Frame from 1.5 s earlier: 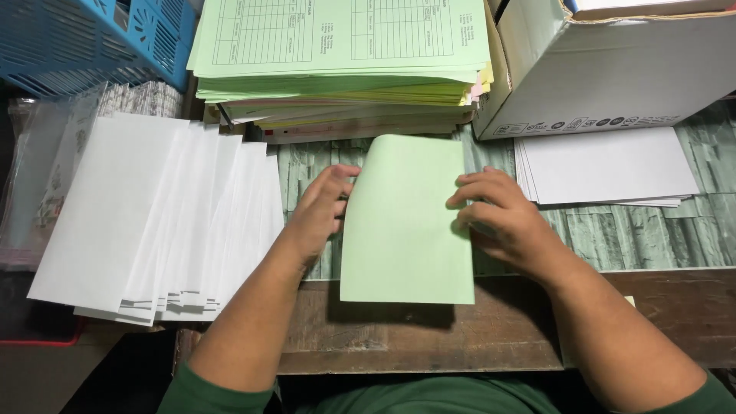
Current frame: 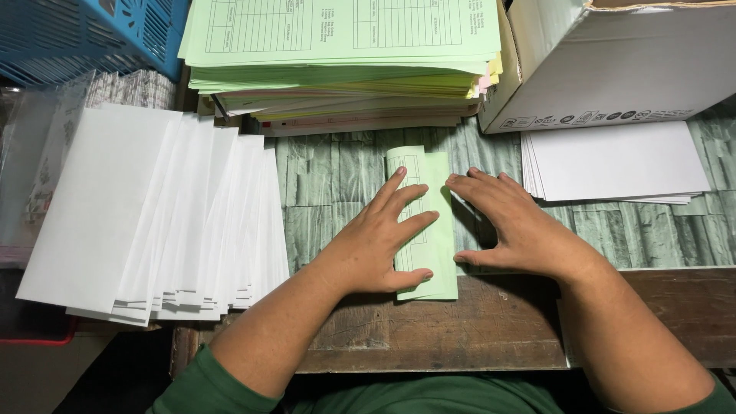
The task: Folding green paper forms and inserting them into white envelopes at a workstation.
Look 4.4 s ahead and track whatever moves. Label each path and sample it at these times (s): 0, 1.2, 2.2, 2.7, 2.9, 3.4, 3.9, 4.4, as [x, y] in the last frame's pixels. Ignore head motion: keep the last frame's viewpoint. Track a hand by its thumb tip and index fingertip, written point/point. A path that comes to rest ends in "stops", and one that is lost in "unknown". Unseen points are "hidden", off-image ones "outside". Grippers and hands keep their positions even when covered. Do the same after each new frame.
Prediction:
left hand: [430, 276]/[431, 219] [422, 276]/[427, 195] [428, 278]/[437, 198] [430, 279]/[434, 198] [431, 280]/[427, 194] [421, 291]/[403, 194] [377, 333]/[378, 289] [409, 245]/[388, 190]
right hand: [454, 260]/[447, 188] [444, 267]/[441, 187] [444, 269]/[442, 192] [448, 265]/[440, 189] [432, 260]/[427, 194] [429, 262]/[430, 193] [429, 262]/[428, 192] [446, 226]/[445, 194]

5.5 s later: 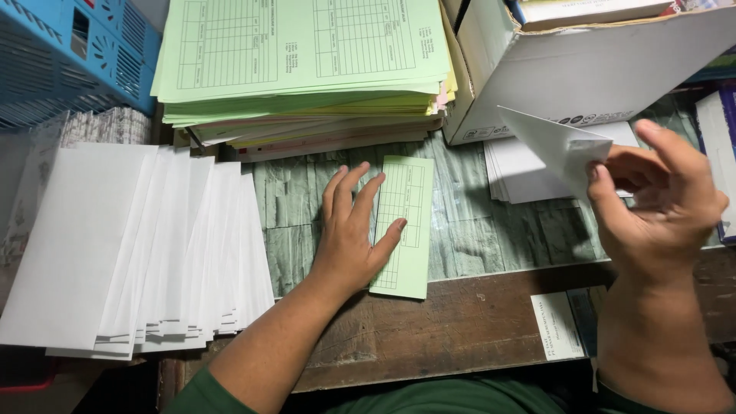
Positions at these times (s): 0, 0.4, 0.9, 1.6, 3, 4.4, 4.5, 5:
green paper form: [403, 227] [399, 225] [393, 224] [393, 224] [446, 241] [474, 223] [480, 203] [410, 217]
white envelope: [560, 152] [425, 228] [406, 215] [390, 210] [356, 218] [362, 219] [362, 216] [352, 212]
left hand: [402, 220]/[383, 178] [400, 244]/[411, 241] [407, 254]/[407, 223] [401, 244]/[327, 168] [358, 236]/[302, 164] [370, 231]/[311, 167] stops
right hand: [597, 163]/[643, 124] [473, 174]/[502, 131] [423, 234]/[438, 176] [421, 235]/[421, 204] [414, 251]/[435, 189] [495, 221]/[478, 187] [516, 206]/[508, 200] [439, 226]/[415, 224]

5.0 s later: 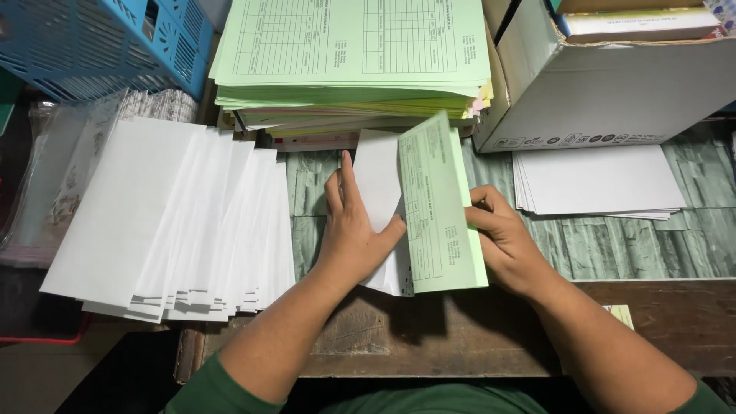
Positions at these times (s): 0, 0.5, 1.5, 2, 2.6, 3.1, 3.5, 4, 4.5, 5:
green paper form: [442, 213] [449, 221] [459, 217] [462, 218] [461, 223] [463, 221] [451, 266] hidden hidden hidden
white envelope: [381, 207] [391, 205] [396, 193] [400, 192] [411, 193] [416, 211] [425, 214] [435, 208] [422, 202] [409, 201]
left hand: [399, 226]/[343, 157] [407, 232]/[359, 153] [418, 232]/[353, 154] [420, 232]/[352, 155] [430, 236]/[373, 165] [402, 213]/[393, 174] [415, 223]/[406, 182] [422, 218]/[427, 197] [430, 220]/[413, 200] [413, 217]/[399, 208]
right hand: [467, 227]/[443, 223] [457, 228]/[482, 182] [458, 228]/[469, 195] [458, 230]/[468, 200] [456, 241]/[463, 211] [457, 225]/[453, 195] [460, 228]/[461, 190] [469, 219]/[479, 202] [457, 227]/[467, 210] [455, 224]/[441, 205]

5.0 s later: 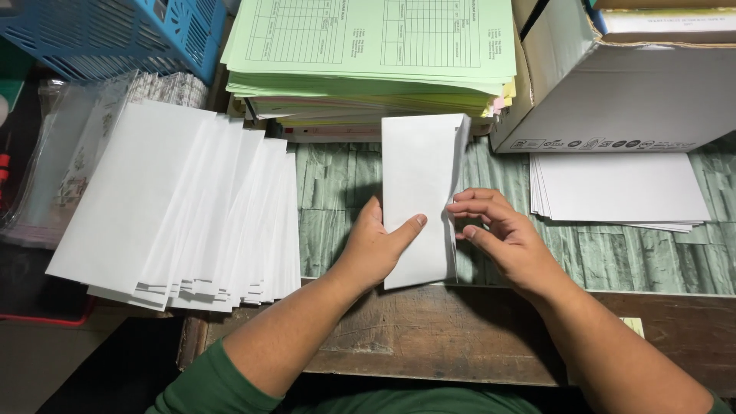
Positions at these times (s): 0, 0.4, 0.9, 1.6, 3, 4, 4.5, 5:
white envelope: [421, 200] [468, 191] [443, 251] [420, 242] [133, 196] stops
green paper form: [373, 21] [373, 21] [373, 21] [373, 21] [375, 7] [394, 74] [411, 44] [476, 173]
green paper form: hidden hidden hidden hidden hidden outside [404, 64] [411, 42]
left hand: [424, 217]/[411, 206] [430, 226]/[430, 209] [461, 289]/[439, 196] [429, 318]/[425, 188] [332, 88]/[360, 46] [355, 144]/[355, 148] [348, 89]/[335, 87] [433, 257]/[430, 275]
right hand: [467, 226]/[454, 206] [490, 219]/[511, 179] [455, 249]/[461, 241] [447, 294]/[472, 275] [452, 249]/[434, 227] [506, 195]/[543, 144] [495, 200]/[536, 144] [508, 171]/[524, 159]

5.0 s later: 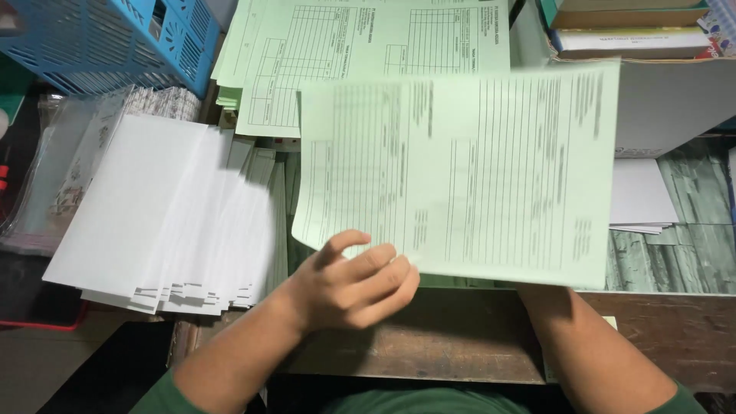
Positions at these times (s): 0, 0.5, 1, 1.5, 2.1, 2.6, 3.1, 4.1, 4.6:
green paper form: [449, 178] [417, 281] [438, 271] [492, 296] [436, 224] [419, 230] [395, 233] [383, 231] [383, 232]
green paper form: [374, 55] [374, 55] [366, 45] stops
left hand: [409, 257]/[406, 274] [376, 313]/[385, 261] [394, 139]/[366, 63] [391, 234]/[406, 170] [397, 262]/[390, 208] [396, 276]/[399, 225] [395, 275]/[401, 221] [382, 276]/[391, 212] [404, 275]/[400, 203]
right hand: [485, 177]/[499, 166] [502, 259]/[499, 239] [496, 259]/[488, 231] [503, 221]/[501, 201] [495, 217]/[515, 164] [500, 200]/[510, 174] [443, 241]/[437, 227] [416, 265]/[411, 228] [415, 266]/[410, 228]

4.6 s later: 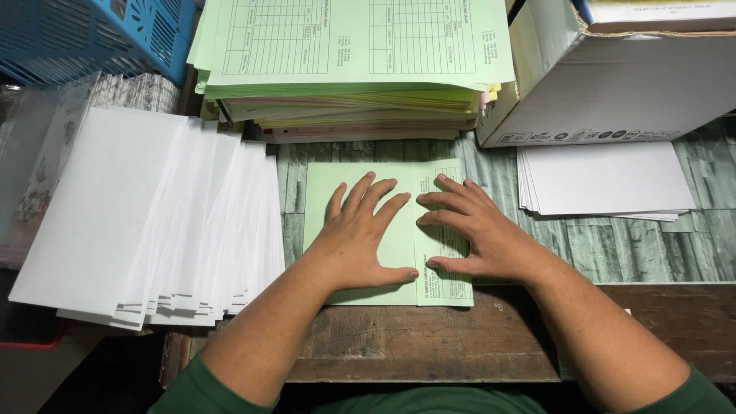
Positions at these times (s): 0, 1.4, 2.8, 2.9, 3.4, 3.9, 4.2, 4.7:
green paper form: [391, 233] [391, 234] [388, 234] [388, 234] [389, 234] [392, 231] [393, 228] [447, 206]
left hand: [414, 278]/[406, 199] [422, 280]/[413, 195] [420, 283]/[414, 193] [421, 283]/[414, 193] [420, 283]/[411, 197] [424, 282]/[415, 186] [421, 273]/[407, 167] [283, 311]/[276, 168]
right hand: [424, 266]/[417, 225] [424, 268]/[417, 223] [476, 370]/[457, 304] [488, 379]/[464, 317] [436, 235]/[450, 185] [461, 220]/[492, 160] [462, 234]/[472, 180] [538, 232]/[540, 221]

